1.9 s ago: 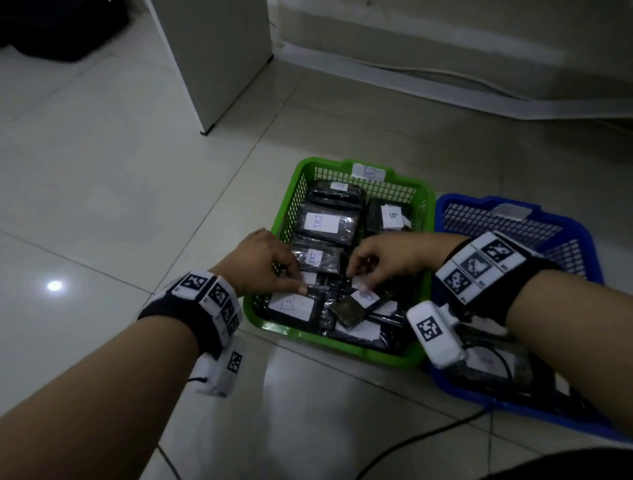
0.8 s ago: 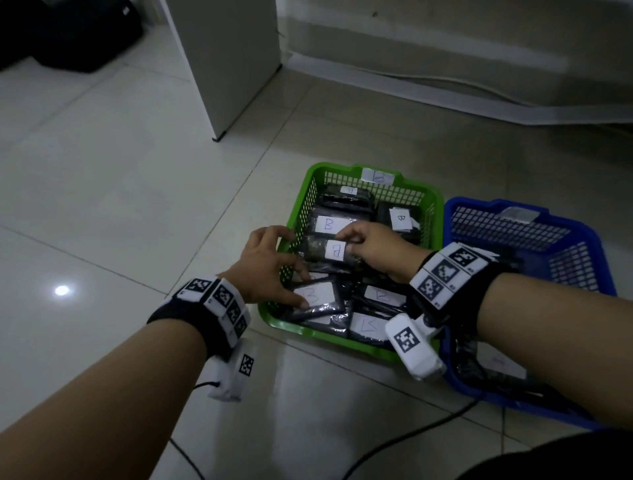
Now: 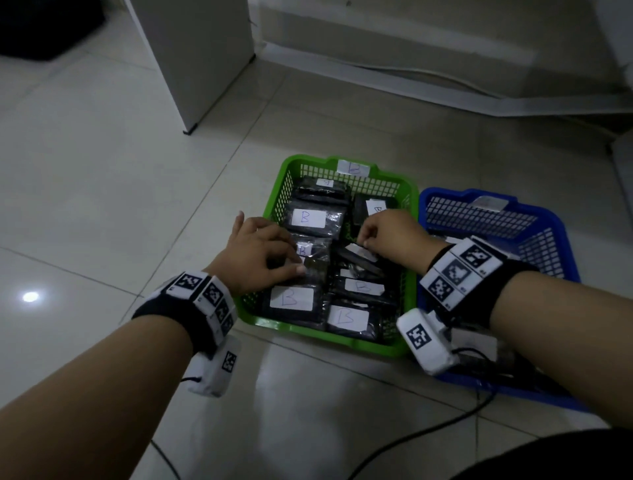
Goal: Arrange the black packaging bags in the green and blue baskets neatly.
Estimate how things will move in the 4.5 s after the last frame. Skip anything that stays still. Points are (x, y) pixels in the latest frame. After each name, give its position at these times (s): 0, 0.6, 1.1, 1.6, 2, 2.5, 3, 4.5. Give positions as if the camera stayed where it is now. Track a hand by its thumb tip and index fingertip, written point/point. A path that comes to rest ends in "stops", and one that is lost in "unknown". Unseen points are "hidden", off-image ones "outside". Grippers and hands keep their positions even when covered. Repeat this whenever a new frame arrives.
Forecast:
black bag with narrow white label: (360, 257) (365, 257) (352, 252) (362, 209) (367, 212) (374, 218) stops
small black bag with green B: hidden hidden hidden hidden (328, 240) (335, 221) (368, 196) (375, 198)
small black bag labeled B: hidden hidden hidden (367, 269) (367, 269) (367, 269) (367, 269) (361, 255)
left hand: (308, 270)/(304, 263) (338, 279)/(341, 278) (339, 285)/(337, 285) (347, 260)/(345, 249) (320, 233)/(320, 225) (325, 221)/(323, 220) (349, 266)/(351, 254) (322, 256)/(334, 252)
right hand: (371, 240)/(362, 240) (387, 231)/(379, 220) (352, 280)/(350, 229) (349, 228)/(362, 200) (356, 236)/(364, 213) (346, 224)/(344, 224) (380, 219)/(372, 210) (366, 279)/(359, 249)

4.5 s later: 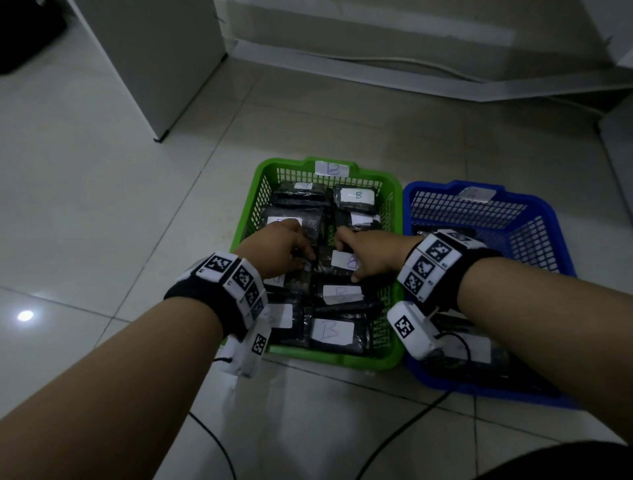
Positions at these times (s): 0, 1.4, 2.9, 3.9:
black bag labeled A: hidden (446, 260) (468, 262) (475, 240)
left hand: (302, 263)/(315, 257) (304, 295)/(294, 292) (426, 261)/(434, 250) (448, 244)/(459, 190)
right hand: (351, 284)/(342, 252) (360, 339)/(357, 316) (503, 295)/(503, 274) (475, 243)/(483, 207)

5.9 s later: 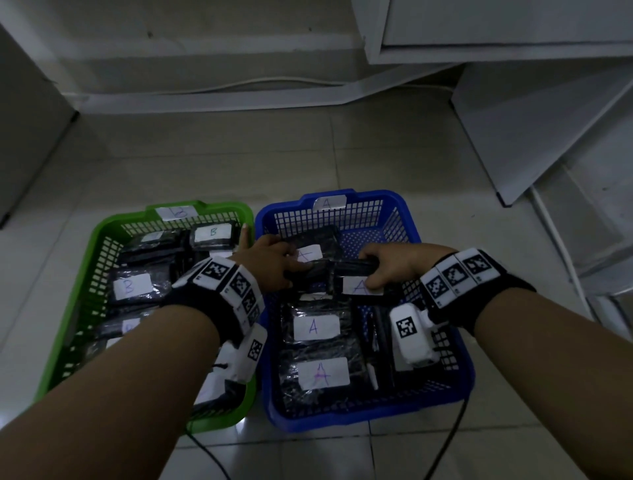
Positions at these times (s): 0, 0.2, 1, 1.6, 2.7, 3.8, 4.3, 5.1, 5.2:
black bag labeled A: (361, 282) (360, 285) (338, 242) (312, 243) (316, 232) (369, 245) (358, 252) (357, 258) (357, 258)
black bag with barcode A label: (312, 251) (312, 249) (307, 256) hidden hidden (305, 229) (299, 232) stops
left hand: (294, 282)/(311, 262) (294, 282)/(308, 257) (289, 273)/(294, 274) (277, 264)/(283, 254) (280, 262)/(289, 231) (291, 266)/(302, 233) (310, 320)/(312, 293) (308, 326)/(310, 293) (308, 328)/(310, 293)
right hand: (364, 287)/(362, 271) (365, 290)/(361, 271) (342, 248)/(340, 228) (322, 237)/(313, 220) (322, 259)/(330, 220) (371, 251)/(372, 259) (363, 261)/(372, 273) (325, 368)/(324, 342) (326, 385)/(324, 355)

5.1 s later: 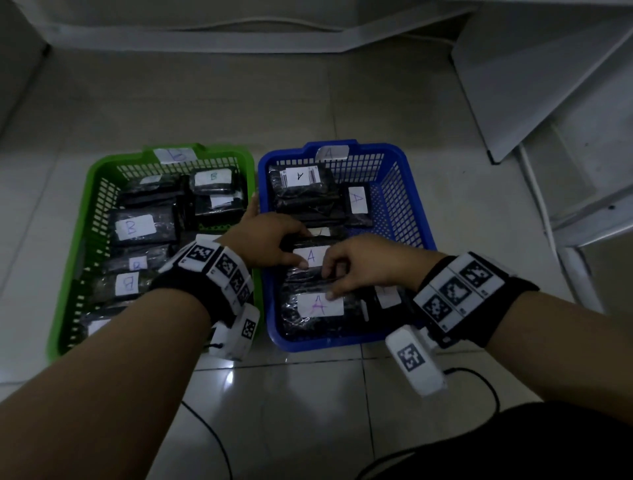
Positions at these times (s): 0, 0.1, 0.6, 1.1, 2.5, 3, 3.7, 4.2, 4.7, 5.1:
large black bag with purple A: (319, 306) (319, 308) (334, 256) (362, 193) (356, 189) stops
black bag with blue A: (314, 257) (314, 257) (314, 257) (314, 257) (314, 257) (308, 273) (305, 234) (305, 236) (303, 229) (303, 229)
black bag labeled A: hidden hidden (336, 314) (336, 314) (336, 314) (336, 314) (336, 314) (330, 304) (328, 252) (313, 266)
left hand: (310, 264)/(311, 236) (309, 265)/(311, 236) (306, 224)/(313, 198) (309, 259)/(316, 241) (288, 245)/(294, 232) (290, 245)/(295, 230) (292, 241)/(300, 230) (292, 245)/(303, 240) (275, 230)/(291, 223) (287, 249)/(298, 241)
right hand: (327, 297)/(325, 277) (327, 312)/(324, 290) (343, 258)/(349, 247) (366, 189)/(383, 188) (342, 243)/(340, 234) (321, 282)/(318, 251) (330, 263)/(324, 253) (325, 317)/(311, 289) (319, 258)/(308, 241) (322, 247)/(318, 240)

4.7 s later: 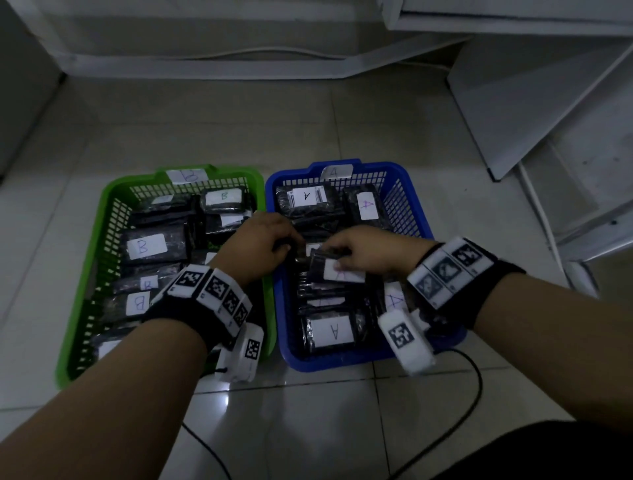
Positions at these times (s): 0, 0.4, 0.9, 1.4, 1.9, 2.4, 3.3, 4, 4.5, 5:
black bag labeled A: (338, 269) (323, 283) (327, 285) (327, 285) hidden hidden hidden hidden hidden hidden
black bag with purple A: (394, 296) (394, 296) (397, 289) (384, 274) (323, 282) stops
thin black bag: hidden hidden hidden hidden hidden (419, 289) (368, 209) hidden hidden hidden
left hand: (286, 247)/(301, 240) (298, 267)/(308, 258) (316, 271)/(321, 264) (305, 252)/(313, 250) (303, 282)/(308, 263) (309, 279)/(320, 249) (303, 260)/(308, 236) (283, 244)/(276, 210) (263, 229)/(263, 206) (253, 249)/(257, 227)
right hand: (330, 275)/(318, 258) (332, 264)/(328, 257) (383, 311)/(383, 270) (371, 246)/(361, 231) (337, 272)/(348, 255) (410, 252)/(402, 257) (387, 209)/(374, 194) (401, 231)/(389, 222) (405, 237)/(404, 219) (356, 272)/(355, 239)

